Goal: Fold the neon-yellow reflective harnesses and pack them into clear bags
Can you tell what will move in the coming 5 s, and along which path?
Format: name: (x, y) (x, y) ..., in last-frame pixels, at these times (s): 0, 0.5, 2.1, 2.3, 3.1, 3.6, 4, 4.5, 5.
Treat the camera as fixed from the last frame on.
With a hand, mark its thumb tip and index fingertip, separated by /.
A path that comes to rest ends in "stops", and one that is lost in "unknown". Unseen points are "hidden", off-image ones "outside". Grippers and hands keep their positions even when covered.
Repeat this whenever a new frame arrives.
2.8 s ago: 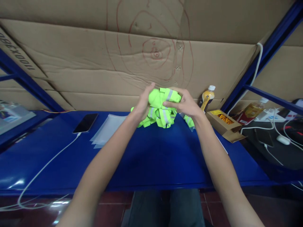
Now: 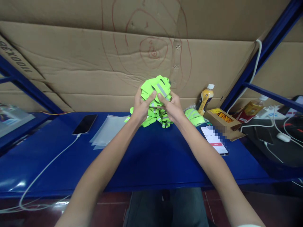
neon-yellow reflective harness: (156, 90) (158, 93) (159, 129) (154, 137) (162, 128) (162, 131) (165, 137) (163, 133) (162, 134)
left hand: (158, 92)/(152, 85) (162, 100)/(157, 84) (157, 119)/(153, 125) (157, 124)/(155, 127) (167, 134)/(165, 127) (167, 133)/(164, 131) (168, 142)/(162, 142) (163, 123)/(165, 134) (167, 129)/(159, 134)

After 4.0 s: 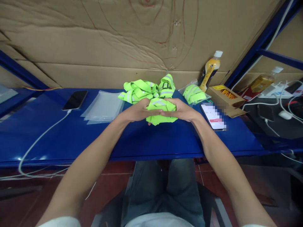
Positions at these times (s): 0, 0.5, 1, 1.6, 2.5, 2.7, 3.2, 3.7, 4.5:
left hand: (164, 115)/(158, 116) (160, 95)/(162, 109) (164, 104)/(155, 109) (167, 103)/(164, 109) (164, 110)/(164, 100) (161, 107)/(164, 97) (165, 113)/(166, 100) (163, 116)/(166, 104) (167, 122)/(168, 96)
right hand: (159, 117)/(157, 109) (159, 113)/(160, 108) (154, 114)/(155, 97) (158, 102)/(167, 103) (166, 90)/(157, 99) (168, 94)/(159, 96) (160, 108)/(159, 105) (159, 114)/(159, 108) (155, 116)/(157, 109)

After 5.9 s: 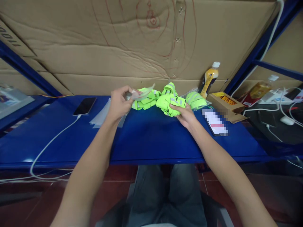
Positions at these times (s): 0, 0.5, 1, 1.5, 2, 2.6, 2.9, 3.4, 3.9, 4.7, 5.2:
neon-yellow reflective harness: (170, 105) (165, 110) (163, 113) (162, 114) (163, 115) (160, 117) (160, 117) (160, 117) (161, 116) stops
clear plastic bag: (138, 96) (144, 110) (142, 110) (145, 106) (152, 105) (153, 107) (152, 108) (152, 108) (153, 107) stops
left hand: (141, 95)/(133, 97) (148, 104)/(154, 102) (150, 102)/(147, 104) (149, 94)/(145, 104) (147, 94)/(144, 98) (149, 100)/(149, 98) (150, 100)/(149, 98) (149, 101)/(148, 100) (146, 98)/(146, 100) (151, 103)/(151, 104) (150, 103)/(148, 103)
right hand: (169, 107)/(172, 100) (163, 117)/(166, 106) (162, 120)/(164, 107) (161, 122)/(163, 108) (162, 122)/(163, 107) (158, 126)/(159, 113) (158, 126)/(158, 112) (158, 125)/(158, 113) (158, 126)/(158, 113) (159, 123)/(160, 112) (159, 124)/(160, 112)

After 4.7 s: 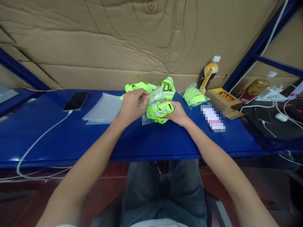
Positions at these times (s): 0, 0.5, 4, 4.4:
neon-yellow reflective harness: (160, 111) (160, 111) (163, 114) (167, 116)
clear plastic bag: (152, 102) (152, 101) hidden (126, 108)
right hand: (157, 120)/(158, 107) (157, 120)/(158, 107) (166, 120)/(163, 108) (172, 121)/(169, 110)

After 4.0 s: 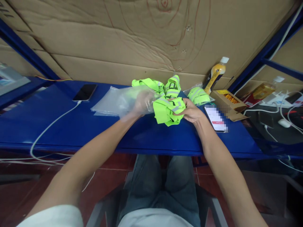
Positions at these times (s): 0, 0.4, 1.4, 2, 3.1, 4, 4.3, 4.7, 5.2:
neon-yellow reflective harness: (169, 110) (173, 113) (178, 102) (183, 105) (176, 104) (169, 105) stops
clear plastic bag: hidden (134, 102) (148, 95) (155, 102) (151, 100) (146, 102) (146, 105) stops
right hand: (172, 116)/(169, 105) (177, 117)/(175, 107) (180, 107)/(183, 100) (185, 110)/(186, 101) (175, 108)/(177, 99) (166, 110)/(170, 100) (166, 105)/(169, 99) (164, 106)/(169, 101) (167, 105)/(170, 100)

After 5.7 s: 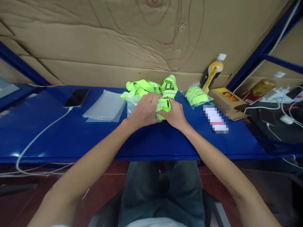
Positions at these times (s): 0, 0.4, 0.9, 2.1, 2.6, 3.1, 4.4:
neon-yellow reflective harness: (162, 108) (160, 108) (155, 109) (154, 107) (147, 108) (151, 111) (157, 112)
clear plastic bag: (145, 108) (144, 107) (143, 109) (153, 107) (149, 109) (152, 110) (158, 110)
left hand: (161, 113)/(162, 100) (159, 114)/(159, 99) (156, 111)/(159, 105) (158, 115)/(160, 97) (161, 117)/(162, 103) (158, 109)/(156, 102) (152, 87)/(152, 96)
right hand: (160, 111)/(163, 107) (157, 110)/(162, 105) (158, 112)/(160, 113) (154, 109)/(160, 109) (151, 114)/(158, 114) (168, 96)/(166, 96) (169, 93)/(169, 96)

